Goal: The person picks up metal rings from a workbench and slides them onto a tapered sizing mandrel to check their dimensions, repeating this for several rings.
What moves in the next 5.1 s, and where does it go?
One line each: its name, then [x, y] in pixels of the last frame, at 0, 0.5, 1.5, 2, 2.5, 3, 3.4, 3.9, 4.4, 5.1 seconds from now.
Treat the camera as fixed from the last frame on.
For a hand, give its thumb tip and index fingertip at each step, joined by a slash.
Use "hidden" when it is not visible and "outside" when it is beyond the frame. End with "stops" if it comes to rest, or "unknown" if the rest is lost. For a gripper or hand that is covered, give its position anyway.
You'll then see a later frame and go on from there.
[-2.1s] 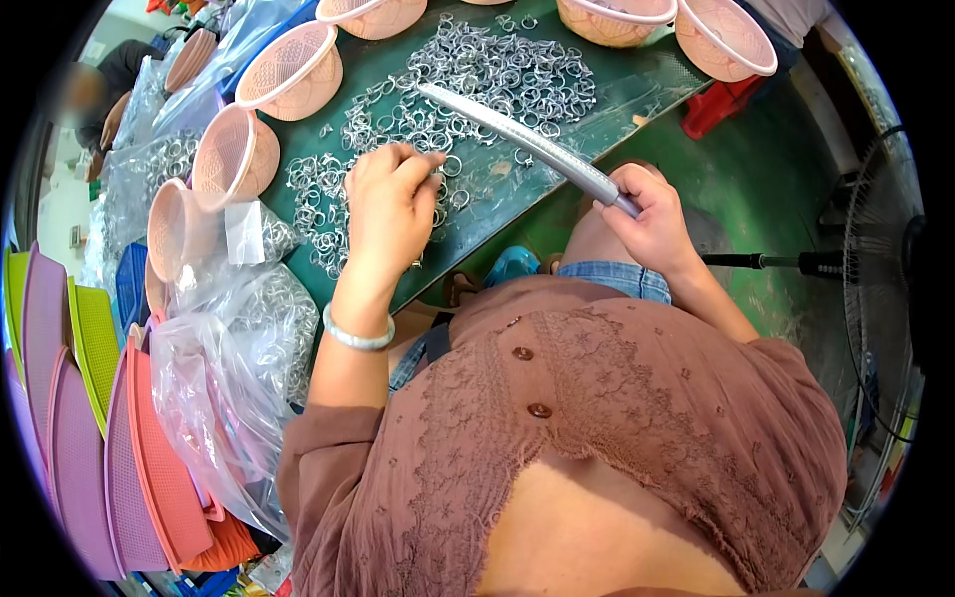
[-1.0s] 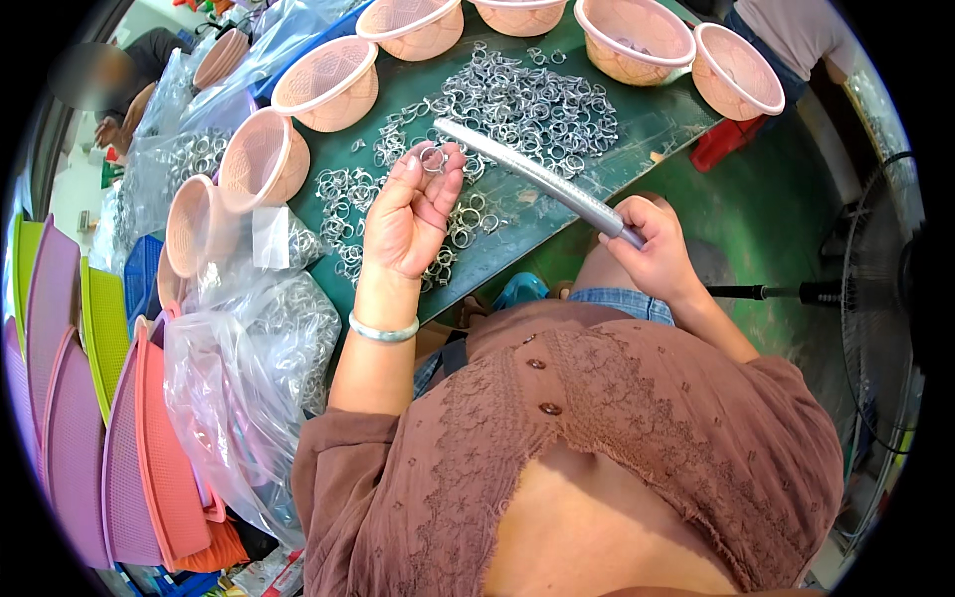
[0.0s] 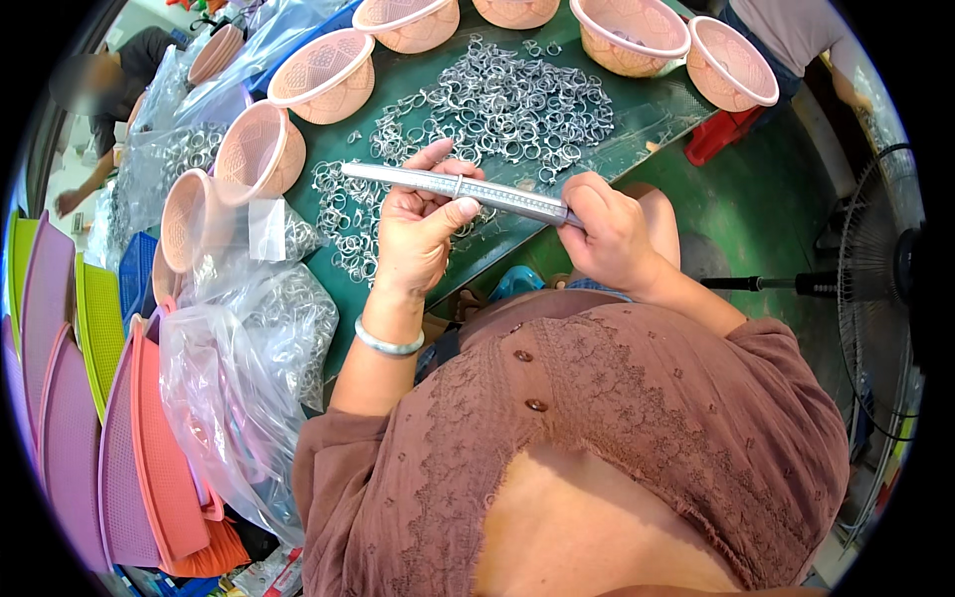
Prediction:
tapered metal ring sizing mandrel: [466, 188] [451, 194] [636, 123] [646, 119] [592, 126] [558, 151] [535, 134] [481, 147] [481, 155] [547, 147]
silver metal ring: [458, 187] [445, 193] [567, 15] hidden hidden hidden hidden hidden hidden hidden
silver metal ring: hidden hidden hidden hidden [486, 101] [472, 94] [480, 101] [486, 144] [484, 152] [407, 105]
left hand: [474, 204]/[446, 144] [447, 207]/[444, 171] outside/[561, 0] outside [482, 104]/[473, 107] [479, 72]/[481, 91] [467, 99]/[479, 89] [490, 164]/[495, 123] [479, 164]/[483, 135] [387, 99]/[408, 85]
right hand: [567, 220]/[574, 209] [560, 219]/[564, 208] [662, 201]/[670, 199] [664, 204]/[671, 202] [631, 204]/[640, 200] [620, 204]/[629, 201] [603, 193]/[613, 189] [587, 191]/[598, 182] [582, 196]/[592, 186] [613, 209]/[624, 202]

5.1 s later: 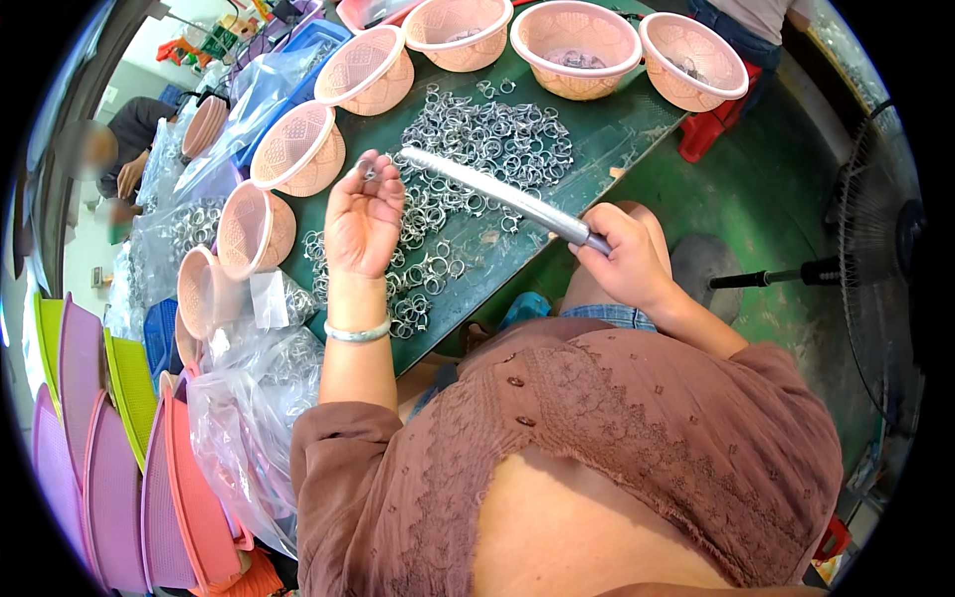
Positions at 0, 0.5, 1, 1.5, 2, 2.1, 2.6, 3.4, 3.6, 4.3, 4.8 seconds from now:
tapered metal ring sizing mandrel: [507, 194] [553, 163] [566, 156] [532, 166] [498, 164] [496, 168] [540, 158] [684, 153] [660, 142] [584, 155] [548, 168]
silver metal ring: [370, 176] [404, 167] hidden hidden hidden hidden hidden hidden hidden hidden hidden
silver metal ring: hidden hidden [453, 125] [424, 110] [525, 176] [525, 181] [505, 125] hidden hidden hidden hidden
left hand: [350, 174]/[368, 157] [382, 150]/[412, 140] [446, 128]/[444, 119] [411, 110]/[418, 107] [523, 187]/[510, 132] [522, 194]/[510, 136] [512, 131]/[491, 83] outside outside [492, 131]/[482, 120] [440, 161]/[451, 153]
right hand: [581, 246]/[591, 237] [606, 228]/[619, 226] [614, 223]/[627, 221] [597, 226]/[608, 220] [582, 222]/[593, 211] [583, 224]/[594, 212] [612, 228]/[627, 220] [695, 232]/[702, 232] [680, 228]/[687, 226] [629, 233]/[637, 230] [601, 238]/[611, 235]

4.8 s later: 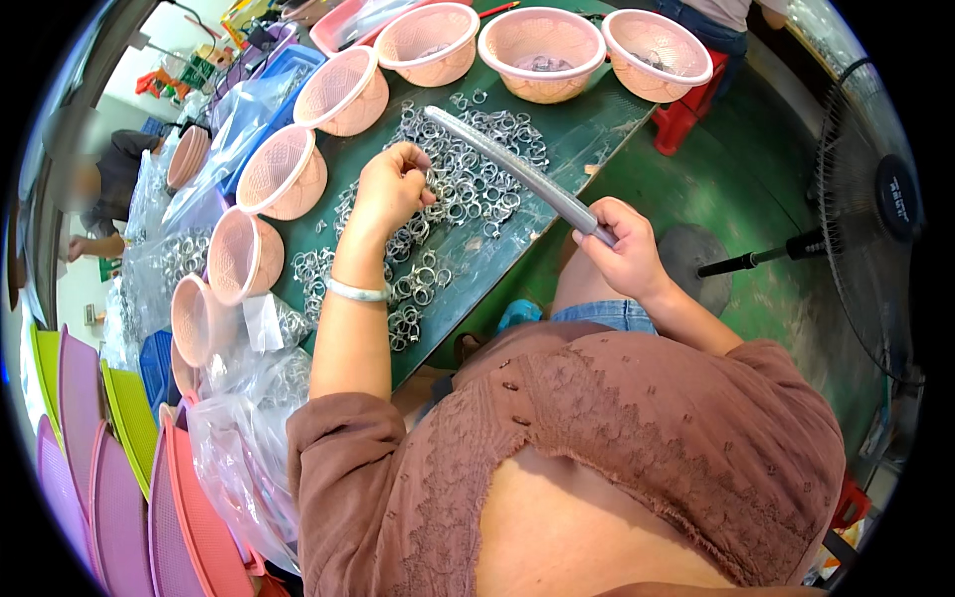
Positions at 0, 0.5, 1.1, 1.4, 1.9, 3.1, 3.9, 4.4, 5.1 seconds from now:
tapered metal ring sizing mandrel: [524, 172] [495, 184] [492, 185] [497, 183] [469, 214] [420, 251] [429, 249] [450, 226] [529, 183]
silver metal ring: hidden hidden hidden [403, 200] [360, 196] [422, 252] [432, 249] [456, 226] [418, 130]
left hand: [418, 175]/[429, 167] [405, 199]/[396, 195] [393, 213]/[382, 205] [406, 209]/[400, 201] [345, 194]/[354, 193] [424, 265]/[383, 215] [432, 260]/[398, 213] [460, 240]/[423, 185] [408, 128]/[408, 106]
right hand: [581, 234]/[591, 231] [557, 240]/[567, 234] [553, 240]/[565, 234] [558, 238]/[568, 232] [550, 250]/[559, 242] [518, 266]/[522, 256] [528, 260]/[532, 250] [549, 246]/[556, 235] [607, 231]/[617, 224]

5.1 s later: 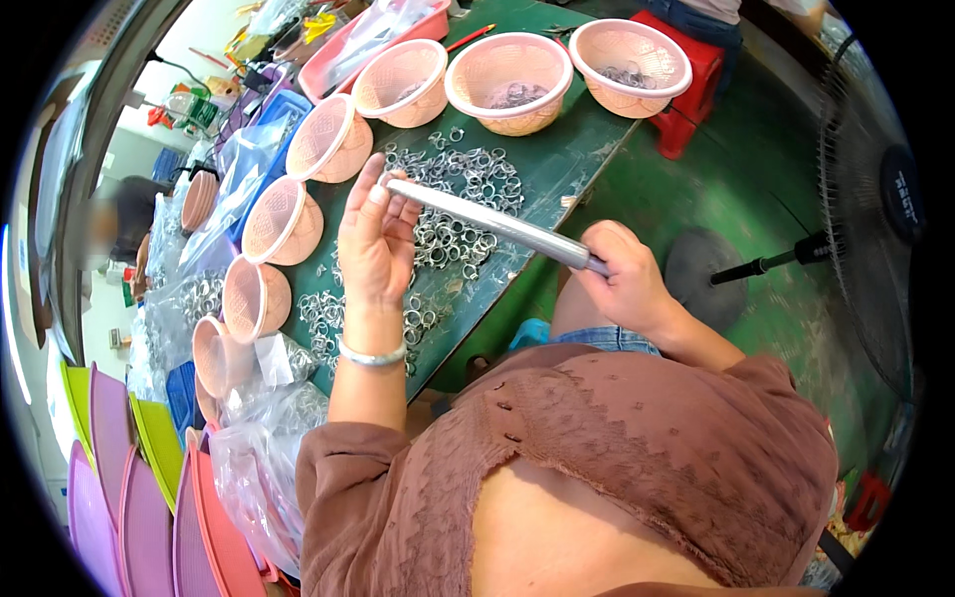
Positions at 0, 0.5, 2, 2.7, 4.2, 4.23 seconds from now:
tapered metal ring sizing mandrel: [501, 224] [573, 169] [589, 143] [550, 166] [509, 188] [511, 188]
silver metal ring: [388, 185] [400, 141] hidden hidden hidden hidden
left hand: [376, 187]/[379, 161] [371, 151]/[399, 125] [431, 18]/[462, 31] [400, 268]/[397, 253] [430, 184]/[414, 156] [426, 191]/[411, 165]
right hand: [584, 265]/[593, 258] [619, 247]/[624, 241] [623, 240]/[629, 236] [597, 249]/[602, 244] [563, 255]/[573, 249] [565, 255]/[574, 249]

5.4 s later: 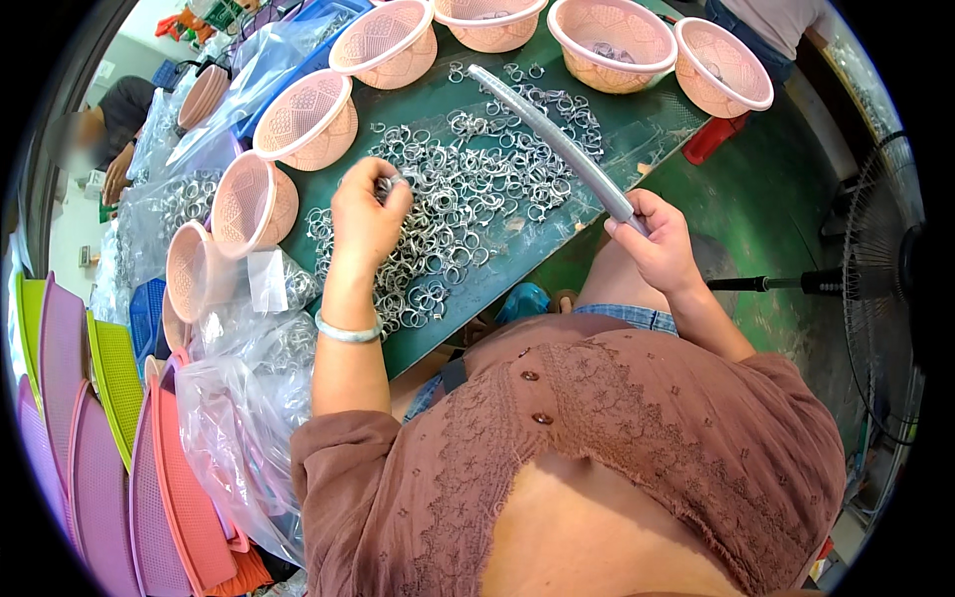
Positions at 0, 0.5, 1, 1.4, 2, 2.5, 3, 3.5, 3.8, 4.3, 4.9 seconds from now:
tapered metal ring sizing mandrel: [564, 146] [561, 152] [554, 157] [562, 150] [543, 141] [538, 144] [534, 147] [561, 142] [556, 142] stops
silver metal ring: hidden hidden [423, 159] [369, 173] [186, 284] [202, 296] hidden hidden hidden hidden hidden
left hand: [398, 182]/[392, 180] [441, 184]/[439, 168] [406, 154]/[417, 154] [346, 170]/[351, 166] [188, 287]/[188, 282] [198, 292]/[206, 289] [284, 201]/[279, 192] [423, 157]/[437, 131] [391, 163]/[393, 147] [407, 161]/[399, 160] [425, 116]/[425, 114]
right hand: [610, 223]/[615, 218] [608, 227]/[615, 224] [604, 234]/[610, 229] [607, 230]/[611, 225] [597, 217]/[605, 218] [591, 217]/[598, 217] [587, 221]/[591, 215] [609, 220]/[614, 213] stops

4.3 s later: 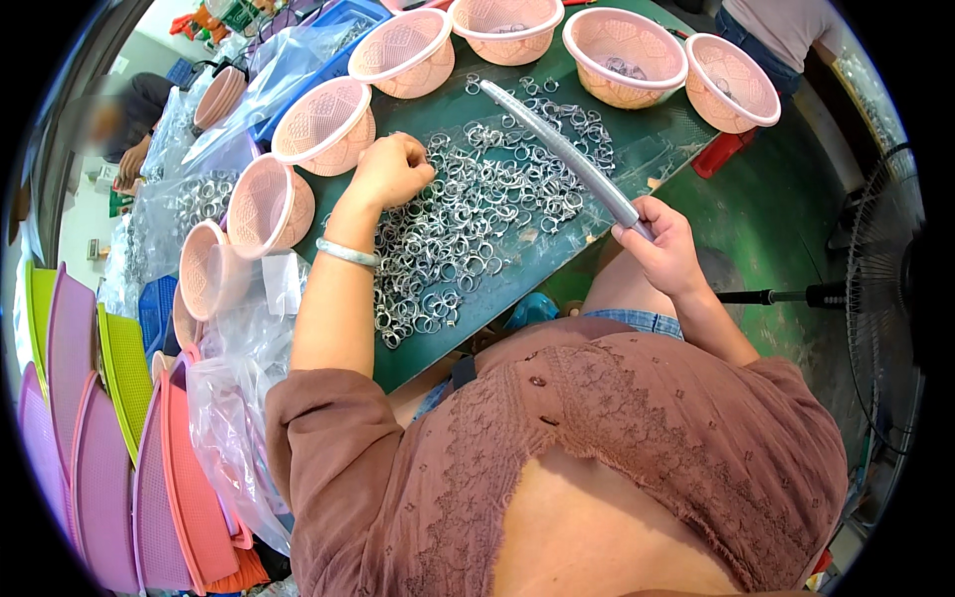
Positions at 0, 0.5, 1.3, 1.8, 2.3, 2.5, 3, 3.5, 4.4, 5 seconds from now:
tapered metal ring sizing mandrel: [573, 157] [568, 159] [545, 165] [542, 165] [548, 164] [546, 165] [551, 162] [552, 163] [540, 179] [523, 193]
silver metal ring: hidden [449, 127] [366, 151] [283, 227] [178, 288] [205, 286] [199, 299] [212, 303] hidden hidden
left hand: [424, 170]/[416, 169] [443, 127]/[442, 125] [342, 165]/[362, 153] [266, 235]/[278, 224] [176, 287]/[182, 275] [195, 286]/[204, 279] [189, 296]/[204, 291] [198, 301]/[212, 294] [373, 305]/[349, 281] [381, 266]/[371, 249]
right hand: [618, 231]/[624, 225] [615, 231]/[621, 226] [596, 238]/[603, 232] [595, 237]/[603, 235] [600, 236]/[606, 232] [599, 236]/[605, 233] [602, 235]/[607, 232] [601, 236]/[606, 234] [593, 248]/[599, 247] [584, 261]/[587, 256]

